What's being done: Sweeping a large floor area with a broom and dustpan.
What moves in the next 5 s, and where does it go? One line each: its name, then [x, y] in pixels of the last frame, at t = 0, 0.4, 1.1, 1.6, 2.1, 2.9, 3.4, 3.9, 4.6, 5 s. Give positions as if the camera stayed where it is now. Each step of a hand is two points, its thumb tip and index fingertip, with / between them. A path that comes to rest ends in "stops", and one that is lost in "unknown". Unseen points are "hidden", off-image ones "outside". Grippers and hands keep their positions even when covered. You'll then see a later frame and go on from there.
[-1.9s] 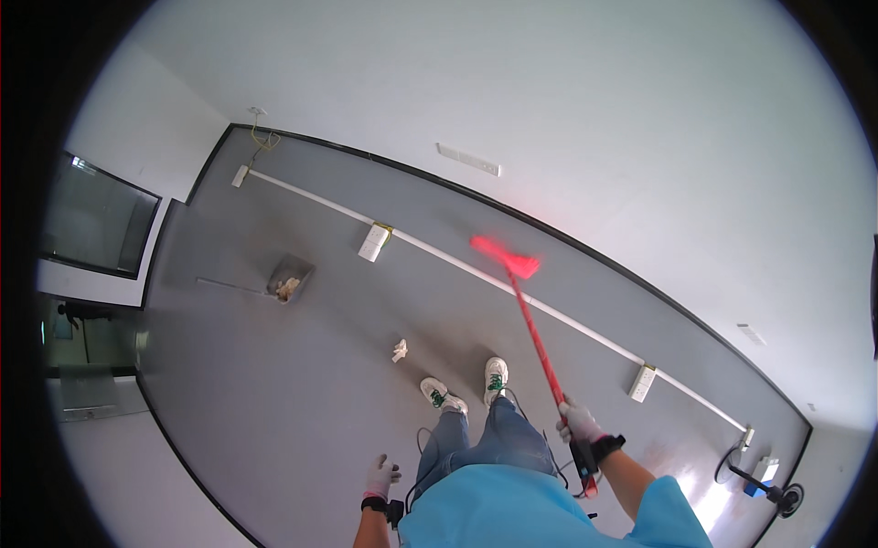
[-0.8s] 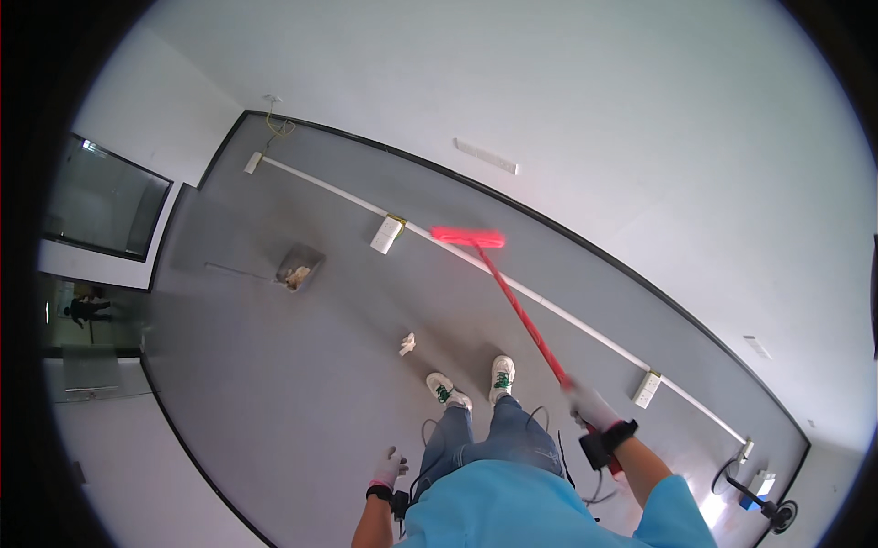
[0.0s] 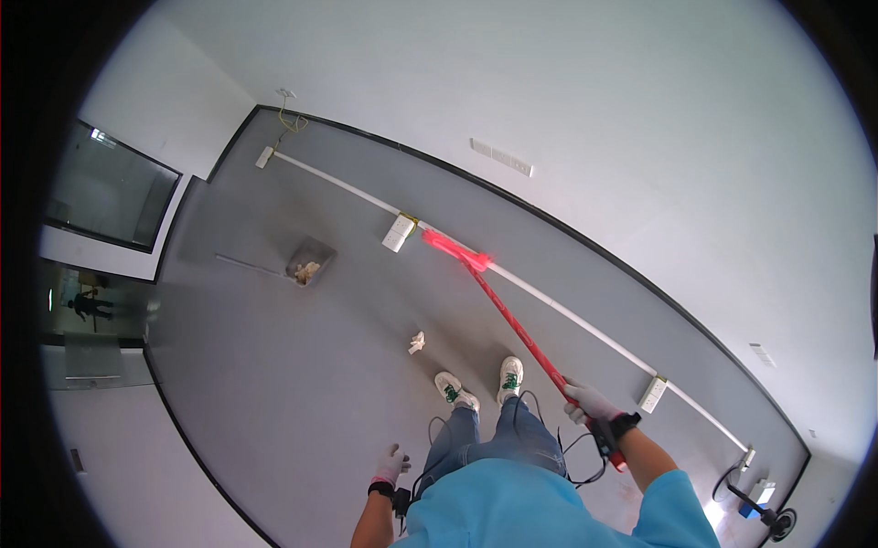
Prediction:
red broom: [508, 316] [513, 306] [454, 272] [481, 325] [361, 242] [317, 223] [321, 250] [328, 99] hidden hidden
gray long-handled dustpan: [310, 263] [310, 263] [310, 263] [310, 263] [310, 263] [298, 257] [298, 277] [280, 221] [210, 14] [195, 18]
left hand: [400, 448]/[397, 442] [404, 450]/[400, 443] [413, 452]/[409, 443] [427, 480]/[430, 480] [297, 348]/[291, 348] [239, 264]/[240, 262] [244, 302]/[246, 302] [207, 213]/[209, 216] unknown
right hand: [567, 386]/[560, 376] [559, 380]/[555, 367] [524, 326]/[523, 312] [593, 396]/[587, 382] [451, 323]/[450, 302] [349, 275]/[357, 265] [332, 330]/[351, 318] [346, 69]/[362, 74] unknown

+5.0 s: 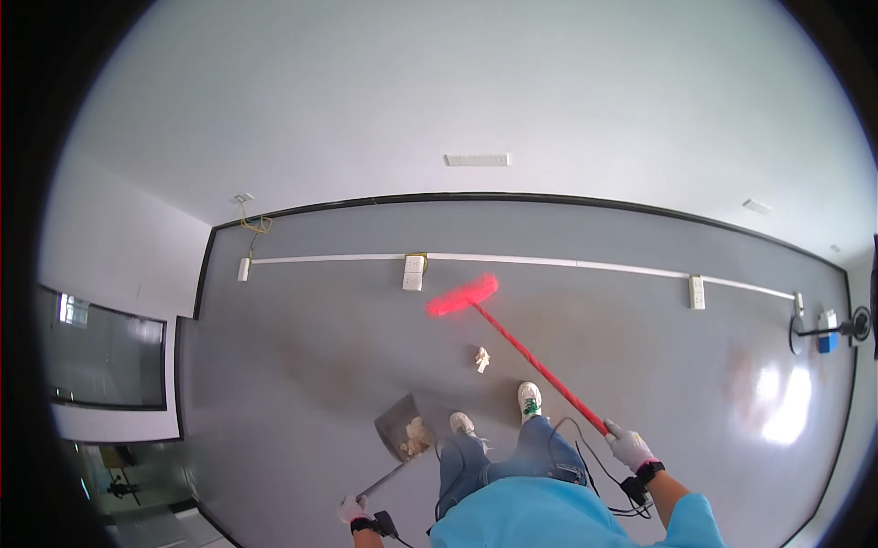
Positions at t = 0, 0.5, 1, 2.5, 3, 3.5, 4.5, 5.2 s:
red broom: [523, 352] [480, 355] [565, 299] [629, 369] [667, 400] [651, 464] [641, 499] [646, 502]
gray long-handled dustpan: [405, 430] [371, 364] [416, 346] [507, 367] [559, 382] [569, 417] [564, 440] [559, 451]
crumpled white paper: [481, 359] [481, 359] [481, 359] [481, 359] [481, 359] [481, 359] [573, 446] [565, 460]
left hand: [349, 492]/[348, 490] [298, 409]/[297, 408] [354, 371]/[351, 368] [494, 389]/[492, 383] [564, 402]/[560, 397] [585, 445]/[581, 442] [581, 472]/[576, 468] [566, 493]/[563, 489]
right hand: [609, 433]/[609, 420] [502, 440]/[510, 432] [575, 370]/[582, 361] [665, 458]/[665, 448] [666, 485]/[675, 469] outside/[657, 540] outside outside

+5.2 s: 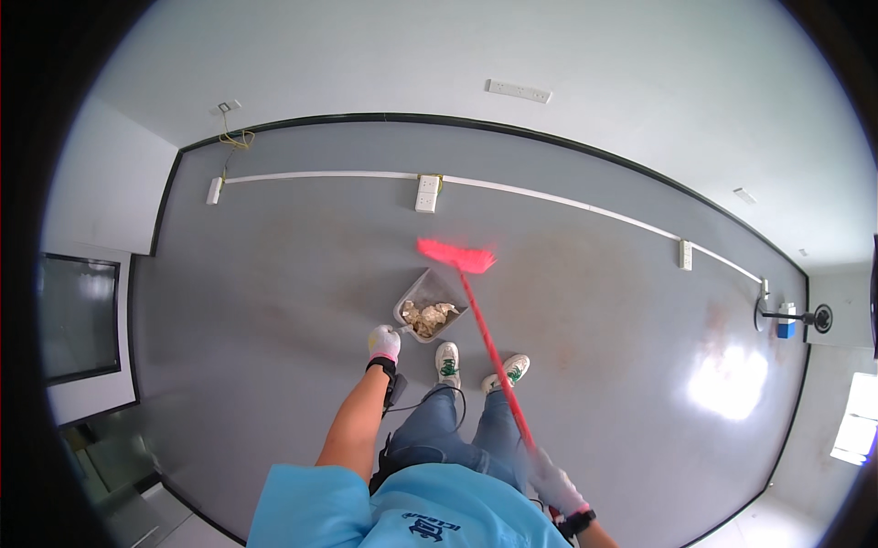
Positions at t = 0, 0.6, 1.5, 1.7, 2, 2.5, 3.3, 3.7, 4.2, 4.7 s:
red broom: [488, 342] [509, 319] [525, 403] [557, 410] [587, 434] [604, 427] [562, 392] [562, 397] [516, 453] [395, 467]
gray long-handled dustpan: [429, 307] [426, 323] [422, 349] [428, 363] [438, 408] [494, 455] [478, 476] [468, 471] [475, 515] [405, 531]
crumpled white paper: [434, 315] [433, 326] [427, 348] [431, 359] [435, 393] [484, 437] [468, 456] [463, 452] [471, 495] [410, 505]
left hand: [391, 330]/[391, 326] [389, 352]/[389, 349] [379, 395]/[381, 397] [397, 421]/[400, 424] [435, 457]/[438, 463] [492, 486]/[495, 489] [491, 512]/[494, 517] [476, 501]/[479, 506] [488, 540]/[491, 543] outside
right hand: [536, 473]/[542, 448] [556, 449]/[565, 422] [576, 538]/[585, 519] [597, 525]/[606, 513] [639, 519]/[636, 511] [667, 502]/[668, 488] [646, 409]/[646, 405] [663, 422]/[667, 419] [608, 461]/[612, 453] [491, 461]/[502, 450]

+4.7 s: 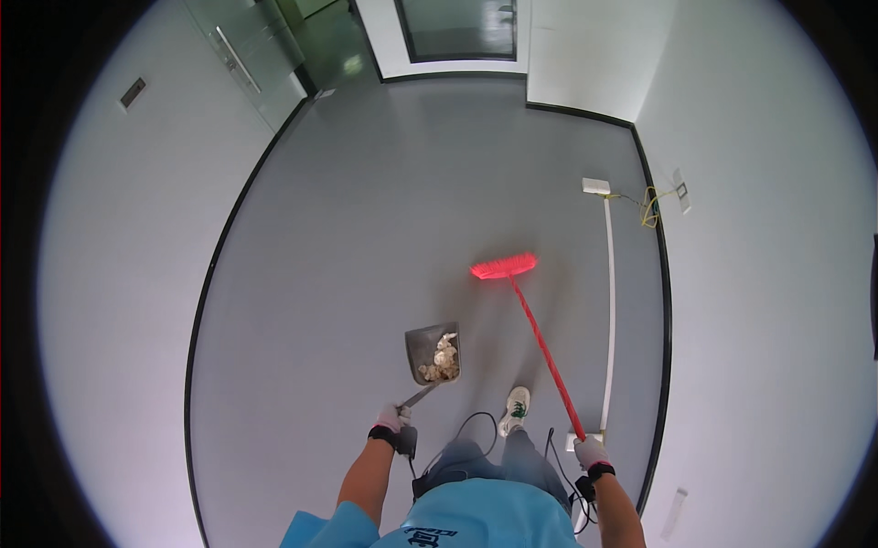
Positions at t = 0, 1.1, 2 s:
red broom: [540, 340] [519, 164] [490, 164]
gray long-handled dustpan: [434, 353] [416, 207] [448, 196]
crumpled white paper: [444, 353] [422, 209] hidden
left hand: [400, 398]/[400, 403] [387, 234]/[387, 237] [415, 209]/[420, 216]
right hand: [578, 436]/[584, 443] [574, 223]/[581, 241] [695, 182]/[713, 210]

